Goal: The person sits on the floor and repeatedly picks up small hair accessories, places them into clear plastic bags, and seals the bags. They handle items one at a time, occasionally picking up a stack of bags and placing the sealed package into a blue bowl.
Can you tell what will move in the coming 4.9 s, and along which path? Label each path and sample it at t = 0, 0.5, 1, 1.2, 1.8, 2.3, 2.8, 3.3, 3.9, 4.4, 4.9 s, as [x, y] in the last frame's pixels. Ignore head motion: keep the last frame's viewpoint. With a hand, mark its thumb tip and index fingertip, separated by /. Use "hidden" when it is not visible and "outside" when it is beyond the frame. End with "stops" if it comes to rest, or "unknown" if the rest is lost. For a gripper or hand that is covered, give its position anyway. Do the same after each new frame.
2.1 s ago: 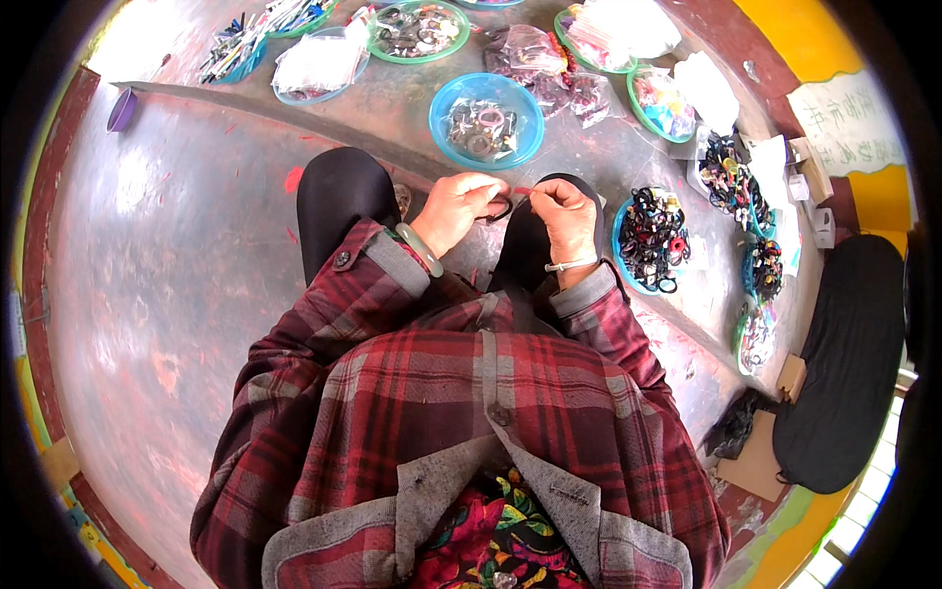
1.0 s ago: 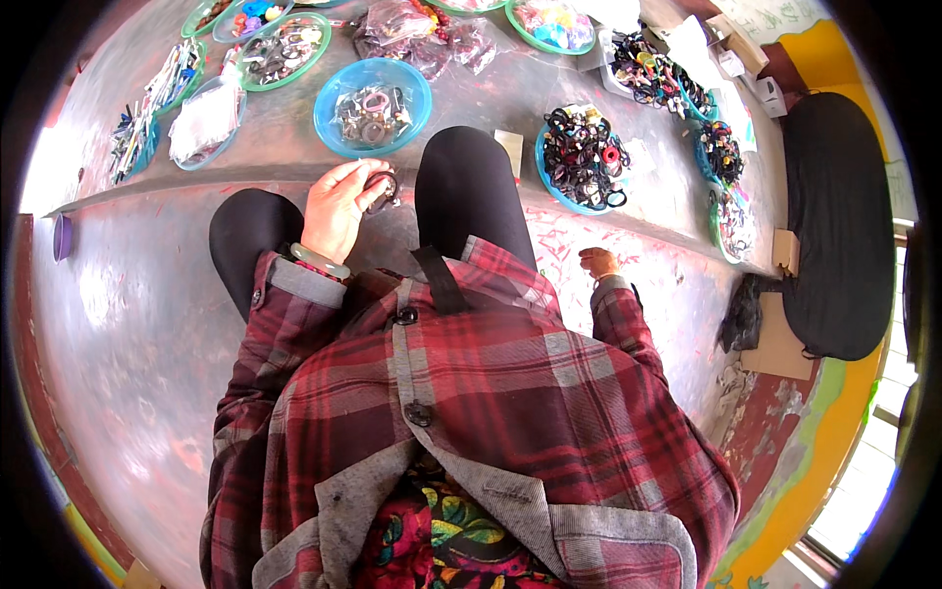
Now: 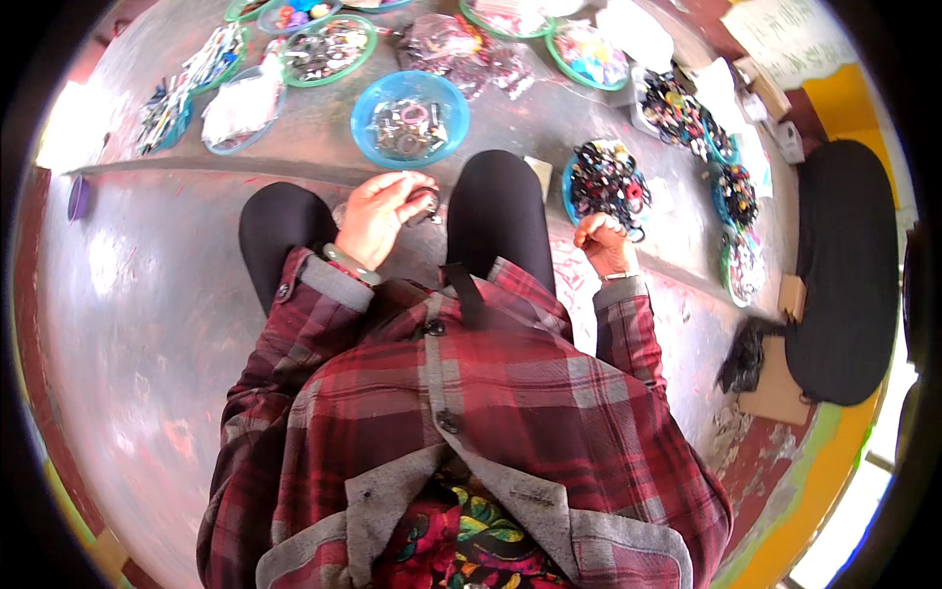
black hair tie with charm: [422, 205] [433, 214] [445, 207] [446, 212] [439, 217] [442, 224] [442, 225] [436, 216] [440, 221] stops
small clear plastic bag: [424, 208] [435, 210] [443, 208] [446, 212] [441, 218] [446, 227] [444, 227] [441, 217] [442, 219] stops
left hand: [403, 180]/[419, 178] [407, 181]/[424, 178] [422, 187]/[434, 183] [428, 191]/[438, 188] [423, 192]/[435, 189] [425, 193]/[439, 193] [417, 191]/[432, 187] [424, 192]/[435, 190] [428, 191]/[440, 189] [428, 192]/[443, 190] [441, 201]/[442, 202]
right hand: [592, 227]/[591, 230] [447, 193]/[446, 183] [458, 188]/[458, 187] [458, 188]/[458, 188] [457, 193]/[454, 188] [460, 197]/[456, 189] [464, 199]/[456, 195] [467, 190]/[459, 178] [453, 198]/[454, 194] [462, 196]/[459, 194] [456, 197]/[452, 197]

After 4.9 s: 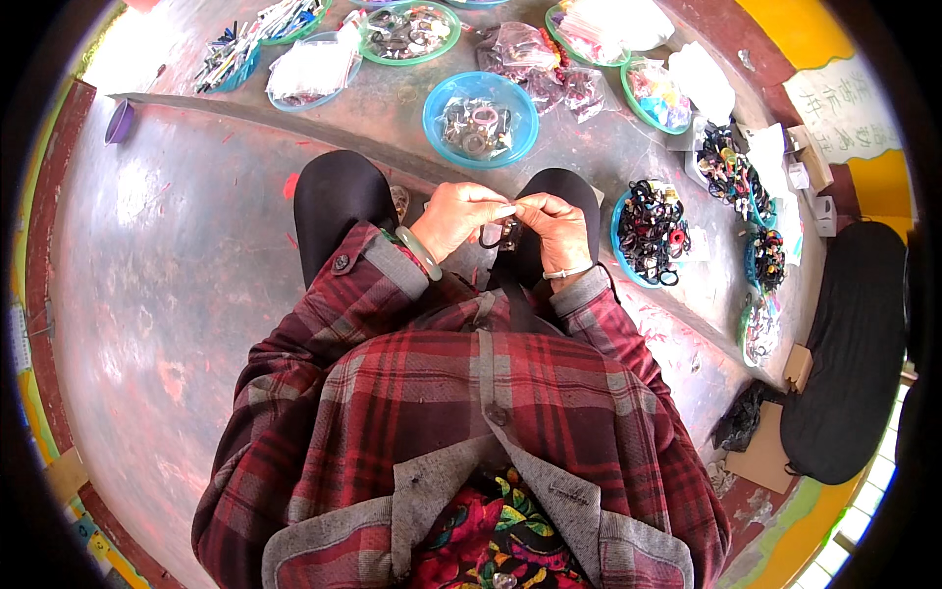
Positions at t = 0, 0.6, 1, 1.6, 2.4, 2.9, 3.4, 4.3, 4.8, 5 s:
black hair tie with charm: [500, 233] [506, 233] [509, 226] [501, 204] [498, 213] [501, 213] [494, 217] [453, 124] hidden hidden
small clear plastic bag: [502, 231] [506, 230] [509, 224] [501, 201] [497, 210] [500, 212] [493, 216] [454, 124] hidden hidden
left hand: [508, 207]/[507, 209] [501, 198]/[511, 202] [497, 192]/[504, 200] [477, 174]/[488, 178] [482, 174]/[497, 182] [477, 172]/[496, 185] [486, 186]/[492, 196] [433, 157]/[449, 157] [451, 168]/[465, 178] [460, 175]/[472, 185]
right hand: [522, 206]/[518, 206] [530, 201]/[527, 202] [530, 201]/[531, 202] [540, 192]/[526, 193] [524, 208]/[519, 201] [529, 202]/[523, 197] [517, 216]/[512, 212] [539, 139]/[536, 133] [586, 241]/[580, 244] [572, 251]/[574, 251]

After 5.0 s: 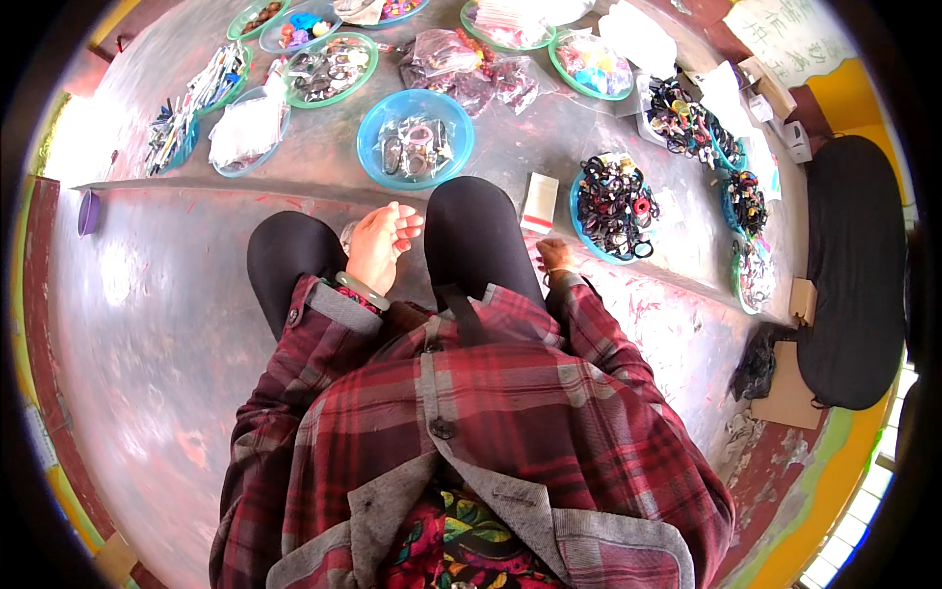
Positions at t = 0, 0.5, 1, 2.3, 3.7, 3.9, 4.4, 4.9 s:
stack of clear plastic bags: [540, 202] [534, 193] [512, 165] [327, 278] [355, 267] [365, 261] [374, 257] [383, 256]
left hand: [393, 206]/[408, 213] [395, 211]/[411, 217] [387, 207]/[402, 214] [428, 227]/[435, 216] [425, 224]/[431, 209] [426, 225]/[432, 211] [425, 225]/[432, 212] [432, 228]/[436, 212]
right hand: [537, 242]/[540, 241] [522, 217]/[549, 219] [525, 173]/[529, 175] [437, 209]/[450, 205] [436, 217]/[445, 211] [439, 211]/[448, 206] [439, 212]/[449, 196] [431, 224]/[433, 212]

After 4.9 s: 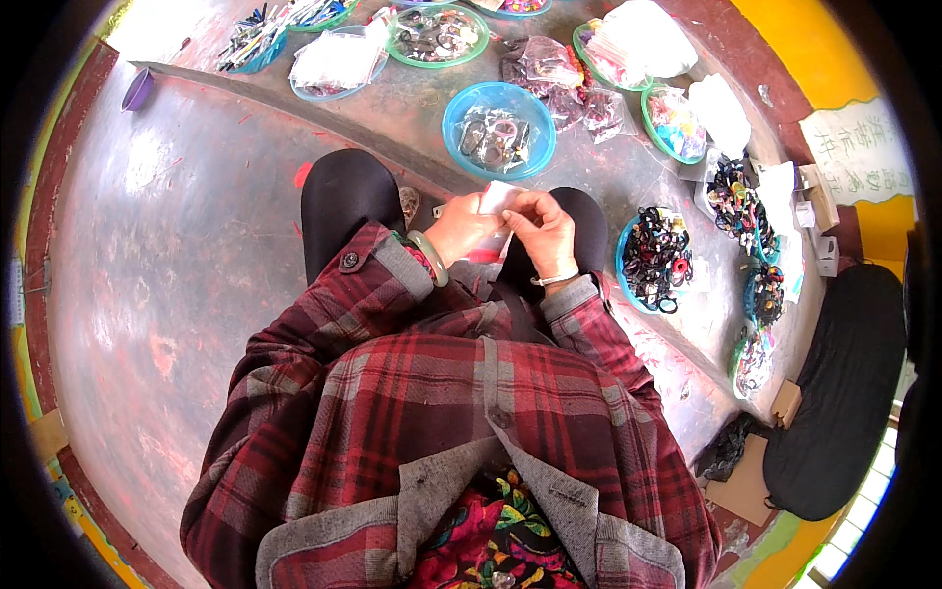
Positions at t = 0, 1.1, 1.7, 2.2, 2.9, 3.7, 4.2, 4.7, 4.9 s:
stack of clear plastic bags: [493, 222] [499, 243] [506, 239] [598, 210] [587, 193] stops
clear plastic bag with red strip: hidden [525, 207] hidden hidden [551, 181] [490, 176] [490, 184] [489, 197] [488, 201]
left hand: [505, 219]/[511, 206] [504, 250]/[521, 222] [508, 248]/[518, 224] [500, 206]/[505, 207] [521, 211]/[527, 202] [486, 180]/[497, 181] [487, 181]/[496, 181] [489, 189]/[496, 190] [490, 190]/[497, 192]
right hand: [507, 214]/[513, 204] [553, 197]/[553, 194] [529, 236]/[525, 232] [607, 221]/[608, 221] [565, 181]/[560, 176] [500, 214]/[496, 212] [495, 220]/[490, 217] stops

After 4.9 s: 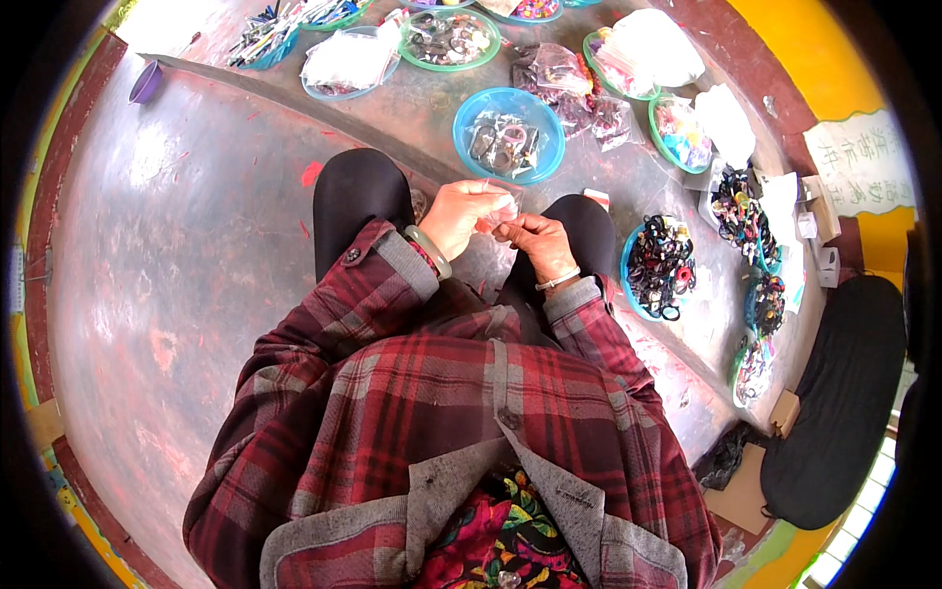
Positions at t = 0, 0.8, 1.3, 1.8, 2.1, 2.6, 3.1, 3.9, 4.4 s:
clear plastic bag with red strip: [499, 205] [513, 225] [503, 250] [521, 216] [516, 194] [526, 201] [520, 193] [519, 206] [504, 218]
left hand: [502, 195]/[508, 197] [515, 217]/[520, 227] [516, 241]/[515, 243] [506, 226]/[506, 229] [499, 208]/[494, 204] [514, 203]/[504, 182] [503, 196]/[506, 194] [507, 201]/[513, 201] [509, 197]/[514, 200]
right hand: [505, 227]/[500, 224] [531, 214]/[529, 207] [516, 227]/[514, 221] [545, 203]/[545, 191] [526, 204]/[515, 200] [529, 205]/[520, 195] [517, 215]/[509, 214] [516, 220]/[510, 217] [512, 221]/[512, 218]

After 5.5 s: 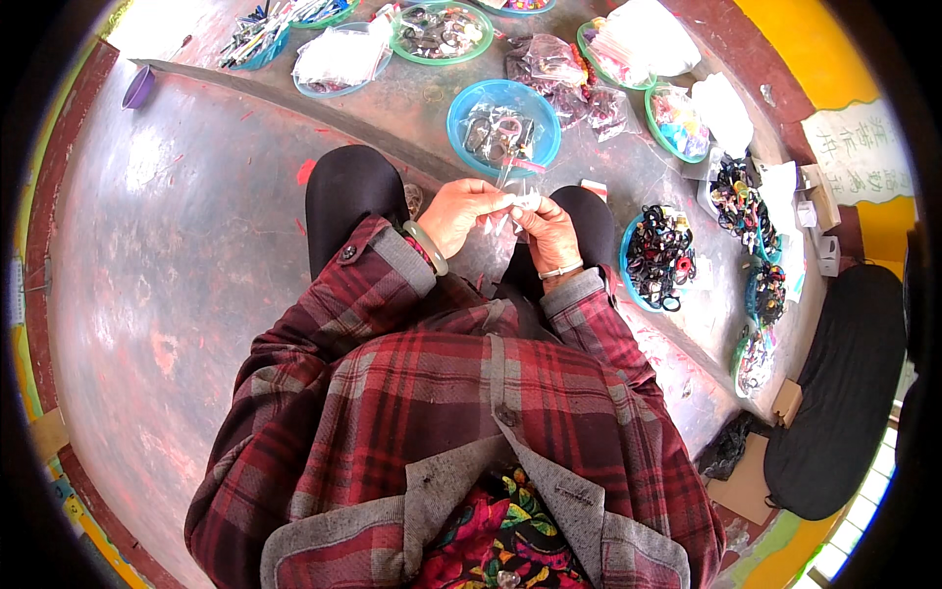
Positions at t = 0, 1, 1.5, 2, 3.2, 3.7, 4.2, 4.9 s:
clear plastic bag with red strip: [514, 191] [511, 182] [502, 183] [502, 193] [513, 207] [503, 245] [514, 208] [507, 214]
left hand: [504, 195]/[507, 200] [517, 202]/[519, 204] [497, 186]/[506, 190] [491, 180]/[503, 184] [503, 213]/[511, 202] [502, 230]/[516, 206] [501, 192]/[506, 194] [497, 188]/[505, 190]
right hand: [516, 210]/[522, 204] [522, 208]/[531, 213] [522, 204]/[533, 196] [512, 219]/[507, 217] [520, 218]/[519, 204] [512, 228]/[511, 224] [535, 207]/[526, 205] [534, 209]/[521, 210]

